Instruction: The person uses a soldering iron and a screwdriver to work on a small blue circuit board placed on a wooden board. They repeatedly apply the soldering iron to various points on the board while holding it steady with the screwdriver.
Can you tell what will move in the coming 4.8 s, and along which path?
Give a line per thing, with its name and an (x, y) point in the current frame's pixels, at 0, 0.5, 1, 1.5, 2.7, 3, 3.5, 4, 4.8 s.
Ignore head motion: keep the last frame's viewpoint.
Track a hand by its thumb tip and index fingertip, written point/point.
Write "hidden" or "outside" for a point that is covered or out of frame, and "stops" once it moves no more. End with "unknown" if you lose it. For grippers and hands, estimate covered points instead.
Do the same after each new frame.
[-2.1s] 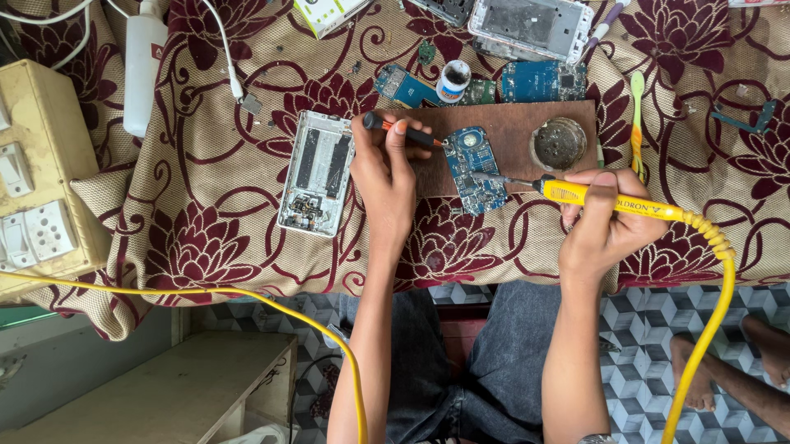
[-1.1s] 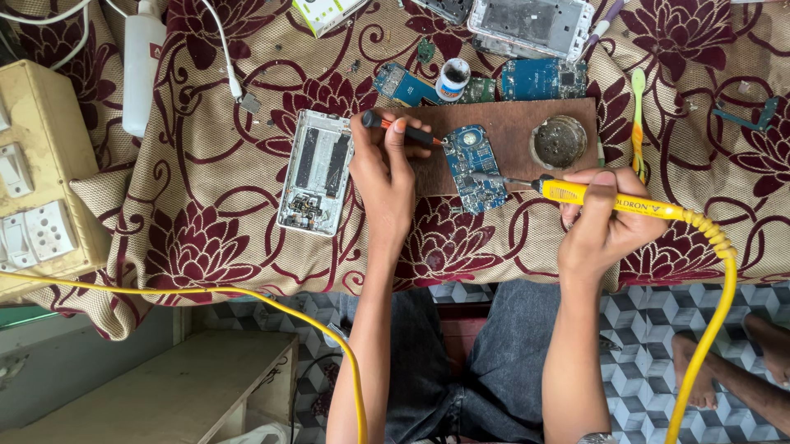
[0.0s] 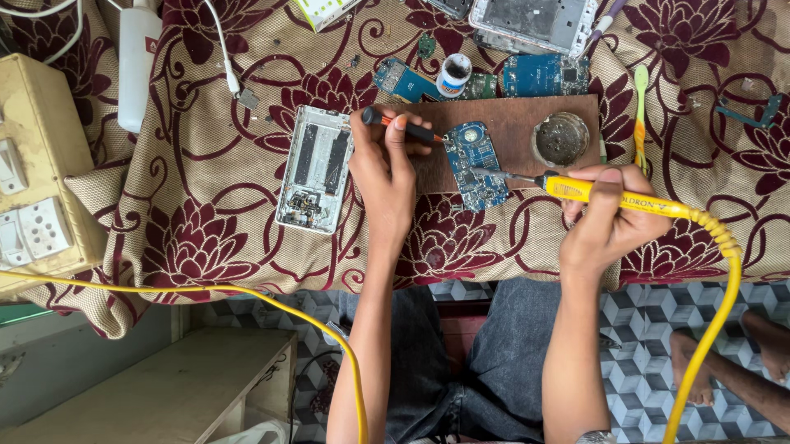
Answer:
yellow soldering iron: (595, 194) (592, 195) (587, 195) (591, 193) (581, 196) (584, 198) (573, 200) (575, 200) (580, 203)
right hand: (610, 170)/(579, 180) (605, 169)/(574, 179) (600, 171)/(571, 180) (599, 171)/(569, 181) (592, 172)/(566, 178) (594, 175)/(567, 182) (582, 180)/(557, 184) (580, 182)/(555, 185) (588, 182)/(559, 187)

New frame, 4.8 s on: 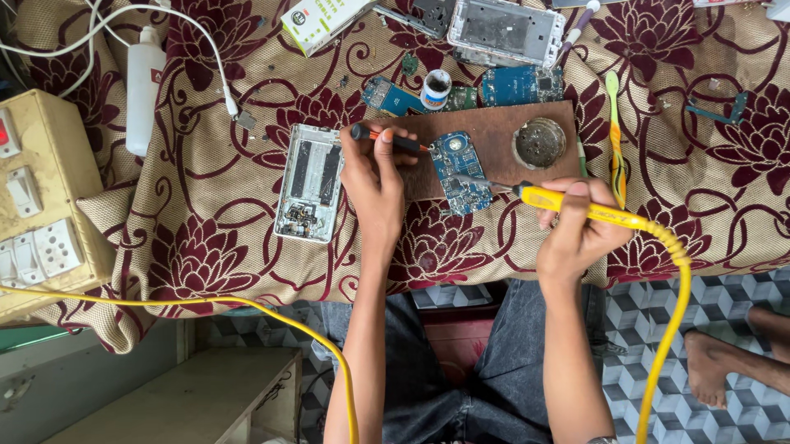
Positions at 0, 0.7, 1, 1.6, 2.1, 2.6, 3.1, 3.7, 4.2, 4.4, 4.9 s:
yellow soldering iron: (568, 205) (597, 202) (647, 189) (582, 196) (573, 193) (581, 191) (576, 192) (578, 190) (581, 191) (579, 191) (543, 191)
black and orange screwdriver: (389, 139) (392, 138) (392, 138) (391, 139) (392, 139) (392, 140) (392, 141) (393, 141) (393, 141) (392, 141) (361, 155)
left hand: (385, 131)/(385, 130) (388, 130)/(389, 129) (388, 131)/(388, 130) (388, 130)/(388, 128) (390, 131)/(389, 129) (388, 133)/(388, 130) (390, 133)/(389, 130) (389, 132)/(389, 130) (390, 133)/(389, 130) (388, 135)/(389, 133) (347, 147)/(352, 145)
right hand: (573, 184)/(547, 190) (621, 182)/(585, 188) (672, 174)/(636, 179) (598, 178)/(573, 177) (585, 174)/(561, 173) (594, 176)/(569, 174) (591, 176)/(566, 174) (592, 173)/(569, 172) (595, 175)/(571, 174) (594, 177)/(570, 175) (554, 177)/(531, 174)

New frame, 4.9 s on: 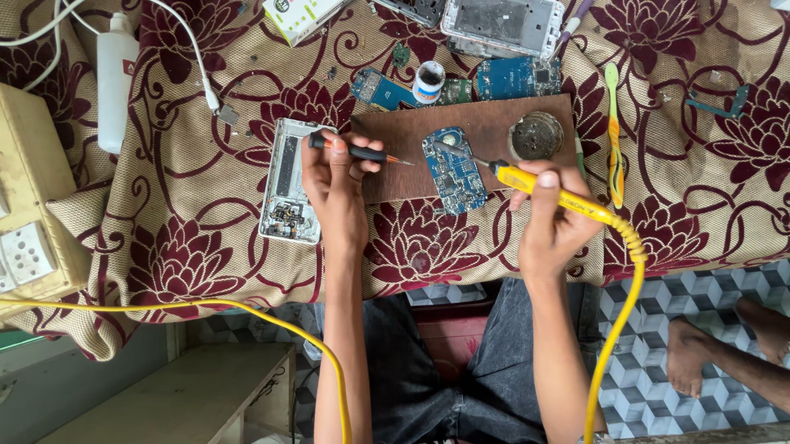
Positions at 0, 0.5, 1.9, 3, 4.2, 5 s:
black and orange screwdriver: (352, 149) (370, 155) (382, 158) (379, 155) (379, 154) (387, 155)
left hand: (337, 141)/(342, 139) (358, 146)/(362, 141) (378, 152)/(378, 148) (377, 147)/(376, 143) (377, 147)/(376, 144) (385, 151)/(382, 147)

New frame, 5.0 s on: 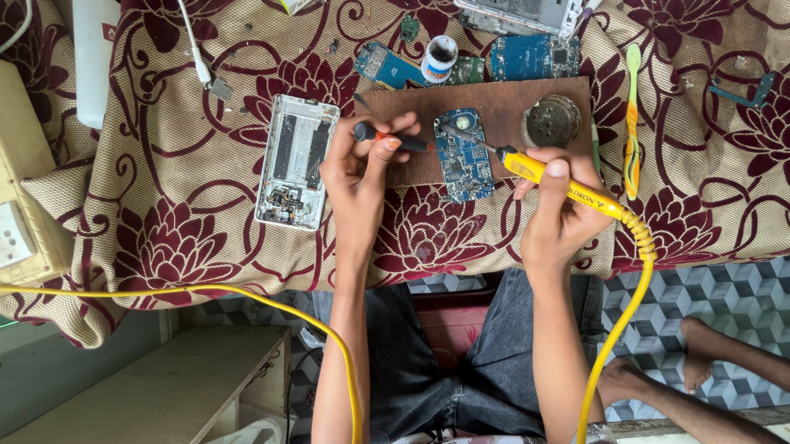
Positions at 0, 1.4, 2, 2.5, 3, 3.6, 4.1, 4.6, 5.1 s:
yellow soldering iron: (546, 178) (546, 177) (550, 176) (555, 177) (553, 177) (554, 176) (552, 177) (559, 176) (566, 176)
right hand: (557, 162)/(533, 157) (561, 162)/(537, 157) (565, 161)/(539, 155) (572, 162)/(547, 157) (572, 164)/(548, 157) (572, 162)/(547, 156) (571, 164)/(546, 157) (578, 162)/(552, 157) (586, 163)/(559, 157)

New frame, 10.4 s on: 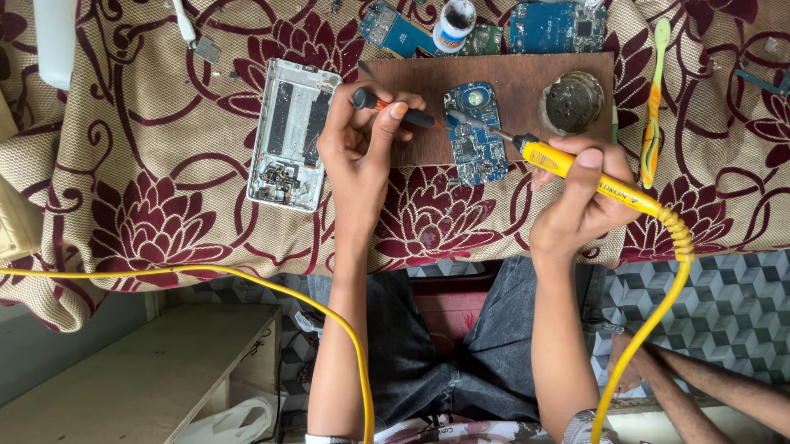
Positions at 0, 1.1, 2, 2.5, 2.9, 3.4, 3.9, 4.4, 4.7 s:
yellow soldering iron: (569, 166) (552, 163) (544, 163) (546, 163) (550, 163) (560, 162) (554, 161) stops
right hand: (590, 153)/(562, 151) (562, 147)/(536, 143) (552, 144)/(526, 142) (555, 143)/(529, 142) (559, 144)/(534, 143) (569, 143)/(543, 143) (565, 141)/(537, 142) stops

